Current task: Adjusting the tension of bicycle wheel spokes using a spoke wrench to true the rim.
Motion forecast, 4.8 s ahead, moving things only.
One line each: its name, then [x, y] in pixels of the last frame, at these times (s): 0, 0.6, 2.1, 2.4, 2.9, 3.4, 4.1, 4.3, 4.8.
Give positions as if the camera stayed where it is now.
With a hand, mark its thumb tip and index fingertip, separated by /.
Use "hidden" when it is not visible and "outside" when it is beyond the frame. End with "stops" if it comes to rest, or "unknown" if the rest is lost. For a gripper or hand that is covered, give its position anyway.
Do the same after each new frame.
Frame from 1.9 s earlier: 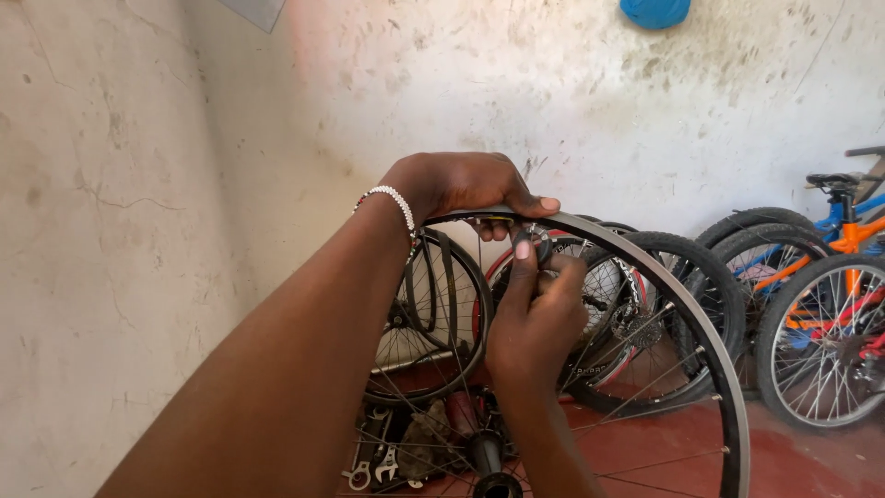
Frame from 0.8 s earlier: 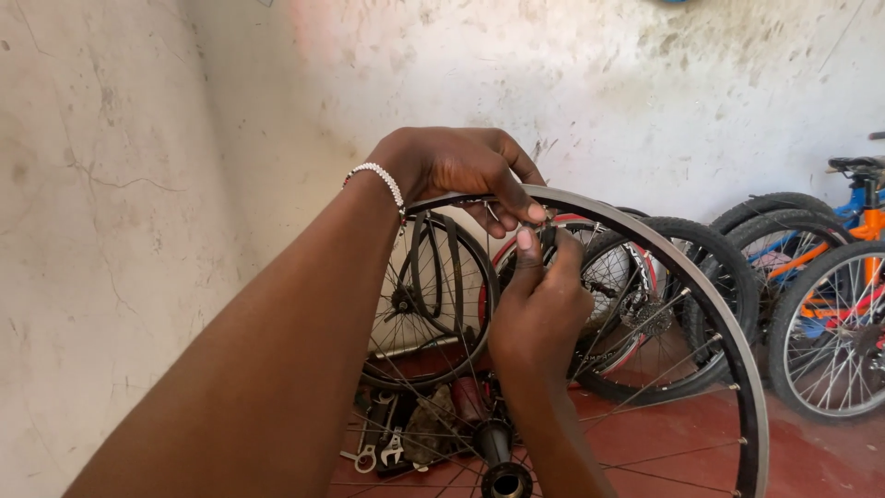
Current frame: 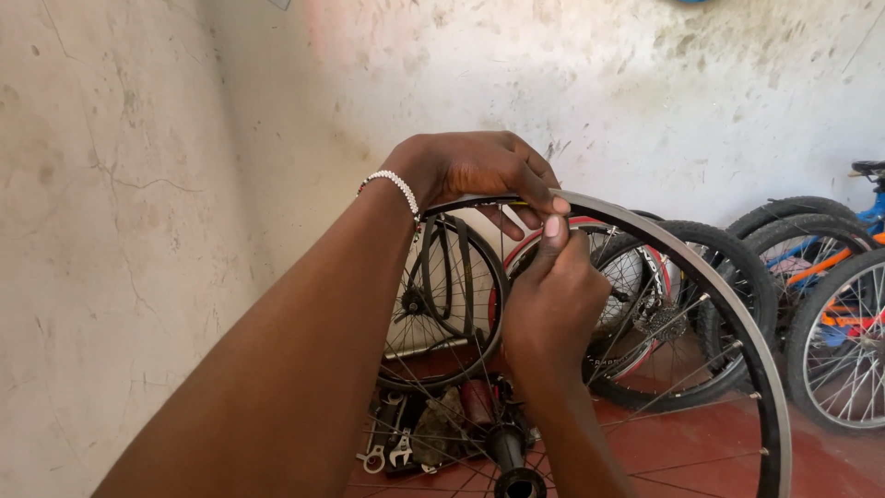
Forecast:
tireless bicycle wheel with black and silver rim: [506, 447] [510, 448] [511, 441] [514, 440] [509, 429] [512, 432] [512, 436] stops
left hand: [568, 207]/[559, 214] [579, 232]/[551, 231] [572, 226]/[553, 227] [575, 224]/[553, 213] [570, 193]/[559, 216] [570, 194]/[550, 217] [571, 205]/[548, 225] [569, 209]/[554, 221] [580, 184]/[531, 234]
right hand: [553, 225]/[543, 249] [530, 229]/[567, 238] [565, 243]/[524, 270] [537, 231]/[565, 250] [576, 235]/[526, 268] [564, 224]/[536, 270] [531, 233]/[558, 247] [567, 231]/[546, 274] [531, 238]/[555, 249]

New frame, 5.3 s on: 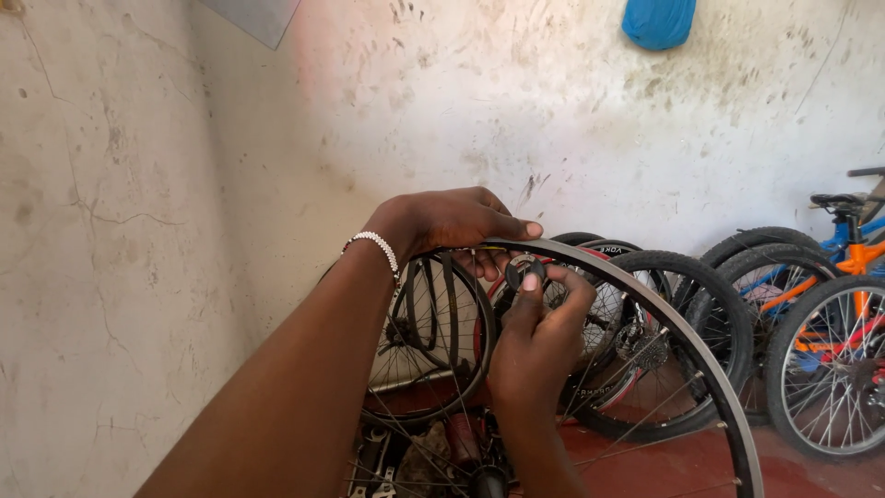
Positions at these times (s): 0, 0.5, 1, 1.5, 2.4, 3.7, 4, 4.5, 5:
round black and silver spoke wrench: [526, 274] [526, 275] [526, 275] [526, 275] [529, 275] [528, 273] [530, 284] [607, 299] [610, 281]
left hand: [545, 233]/[508, 265] [538, 232]/[524, 260] [543, 227]/[508, 271] [544, 230]/[516, 270] [545, 231]/[515, 261] [544, 232]/[526, 257] [541, 233]/[530, 259] [533, 237]/[534, 253] [533, 226]/[552, 238]
right hand: [537, 281]/[547, 276] [541, 279]/[511, 306] [507, 286]/[530, 286] [535, 289]/[539, 279] [513, 276]/[535, 278] [574, 264]/[520, 278] [549, 275]/[519, 300] [605, 308]/[598, 309] [612, 284]/[614, 272]

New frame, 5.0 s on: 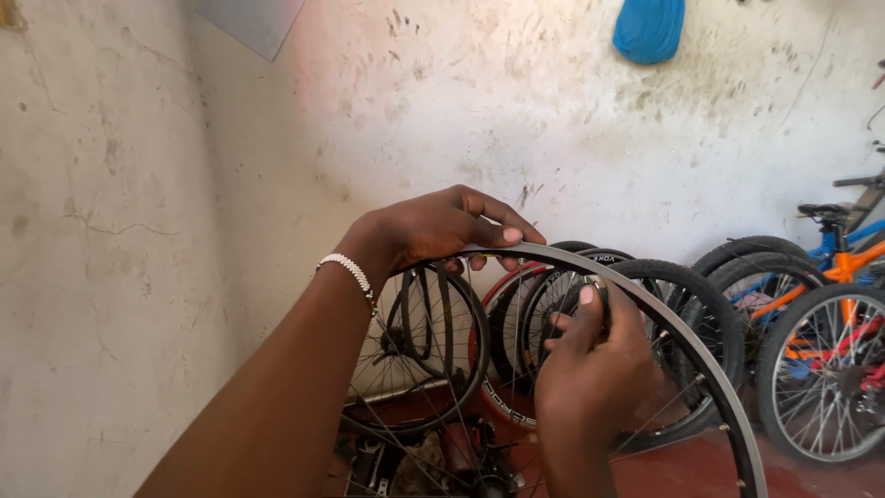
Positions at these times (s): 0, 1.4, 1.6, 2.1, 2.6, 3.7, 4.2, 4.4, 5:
tireless bicycle wheel with black and silver rim: [487, 486] [480, 486] [477, 481] [480, 470] [477, 470] [473, 473] [471, 481] stops
round black and silver spoke wrench: [593, 290] [558, 294] [549, 292] [536, 288] [545, 289] [535, 283] stops
left hand: [519, 238]/[537, 249] [502, 233]/[521, 253] [487, 229]/[504, 249] [561, 223]/[526, 265] [556, 232]/[542, 270] [536, 240]/[532, 264] [537, 243]/[519, 271] stops
right hand: [595, 294]/[598, 282] [564, 303]/[555, 284] [553, 299]/[549, 277] [552, 291]/[533, 277] [538, 294]/[535, 277] [550, 294]/[510, 302] [508, 282]/[544, 298] [522, 284]/[526, 293] [550, 292]/[544, 297]

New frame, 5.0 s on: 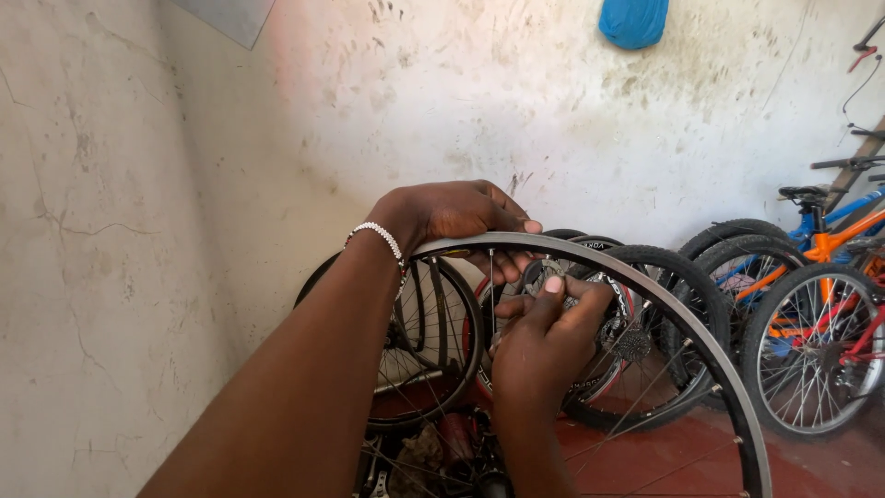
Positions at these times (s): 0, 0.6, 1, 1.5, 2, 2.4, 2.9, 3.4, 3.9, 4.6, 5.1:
left hand: [542, 232]/[533, 262] [533, 234]/[536, 251] [539, 235]/[527, 263] [540, 235]/[531, 262] [529, 236]/[549, 248] [540, 235]/[532, 264] [530, 240]/[538, 247] [538, 237]/[536, 257] [540, 233]/[555, 251] [530, 239]/[540, 249] [527, 236]/[542, 249]
right hand: [560, 284]/[555, 289] [566, 273]/[522, 306] [523, 283]/[542, 283] [563, 288]/[558, 277] [556, 280]/[520, 303] [508, 283]/[565, 284] [562, 290]/[553, 292] [562, 276]/[535, 293] [573, 282]/[537, 305] [519, 285]/[560, 286] [561, 289]/[564, 284]

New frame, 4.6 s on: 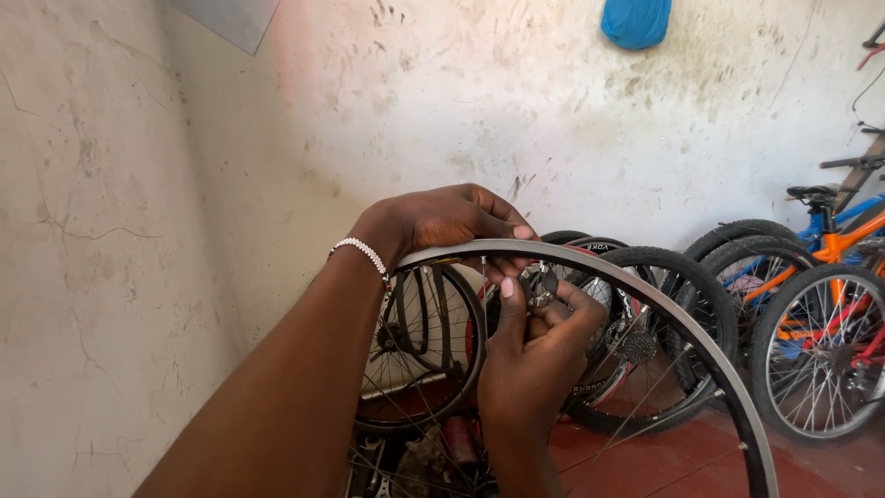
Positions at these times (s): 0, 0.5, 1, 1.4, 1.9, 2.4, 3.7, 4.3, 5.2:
tireless bicycle wheel with black and silver rim: [491, 486] [491, 486] [491, 495] [488, 494] [492, 494] [491, 487] outside outside outside
round black and silver spoke wrench: [538, 284] [540, 282] [541, 285] [535, 287] [542, 285] [590, 270] [543, 234] [549, 236] [554, 229]
left hand: [523, 239]/[533, 249] [520, 236]/[536, 249] [531, 238]/[544, 249] [524, 236]/[540, 249] [527, 236]/[538, 247] [525, 238]/[531, 254] [497, 275]/[514, 273] [519, 300]/[492, 287] [562, 285]/[558, 286]
right hand: [511, 286]/[553, 286] [553, 289]/[556, 284] [507, 280]/[547, 283] [554, 290]/[534, 278] [554, 282]/[512, 288] [604, 292]/[590, 259] [547, 218]/[545, 257] [542, 216]/[572, 264] [552, 225]/[547, 258]

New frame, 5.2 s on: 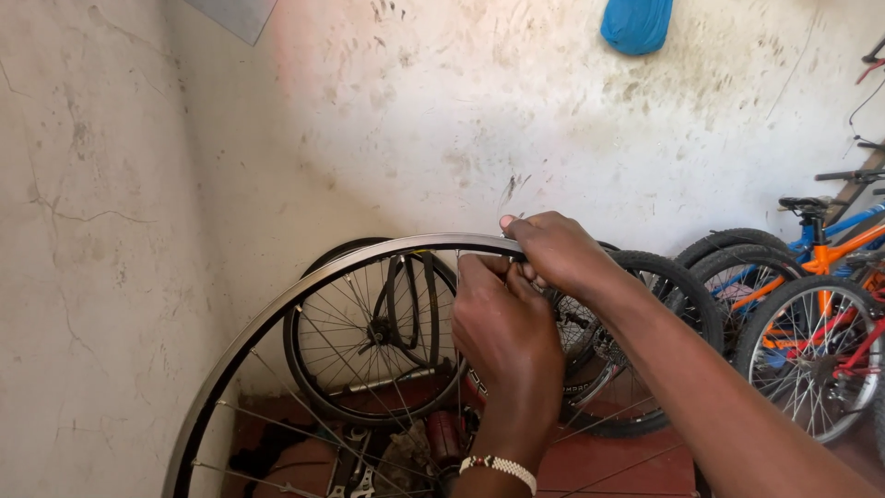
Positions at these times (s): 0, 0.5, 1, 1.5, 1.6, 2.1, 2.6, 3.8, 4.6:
tireless bicycle wheel with black and silver rim: [456, 479] [453, 484] [455, 485] [454, 485] [457, 484] [480, 482] [460, 488] [465, 472] [456, 473]
round black and silver spoke wrench: [512, 227] [515, 232] [518, 235] [537, 234] [541, 231] [547, 192] [499, 208] [594, 164] [494, 259]
left hand: [511, 278]/[506, 279] [512, 278]/[513, 275] [514, 281]/[516, 275] [559, 295]/[563, 297] [566, 289]/[566, 295] [607, 245]/[616, 246] [519, 253]/[526, 252] [501, 192]/[494, 208] [515, 197]/[487, 230]
right hand: [508, 222]/[507, 254] [518, 225]/[518, 260] [526, 226]/[523, 256] [541, 205]/[533, 243] [547, 208]/[536, 240] [544, 168]/[547, 204] [488, 188]/[487, 221] [620, 156]/[581, 157] [517, 259]/[484, 263]

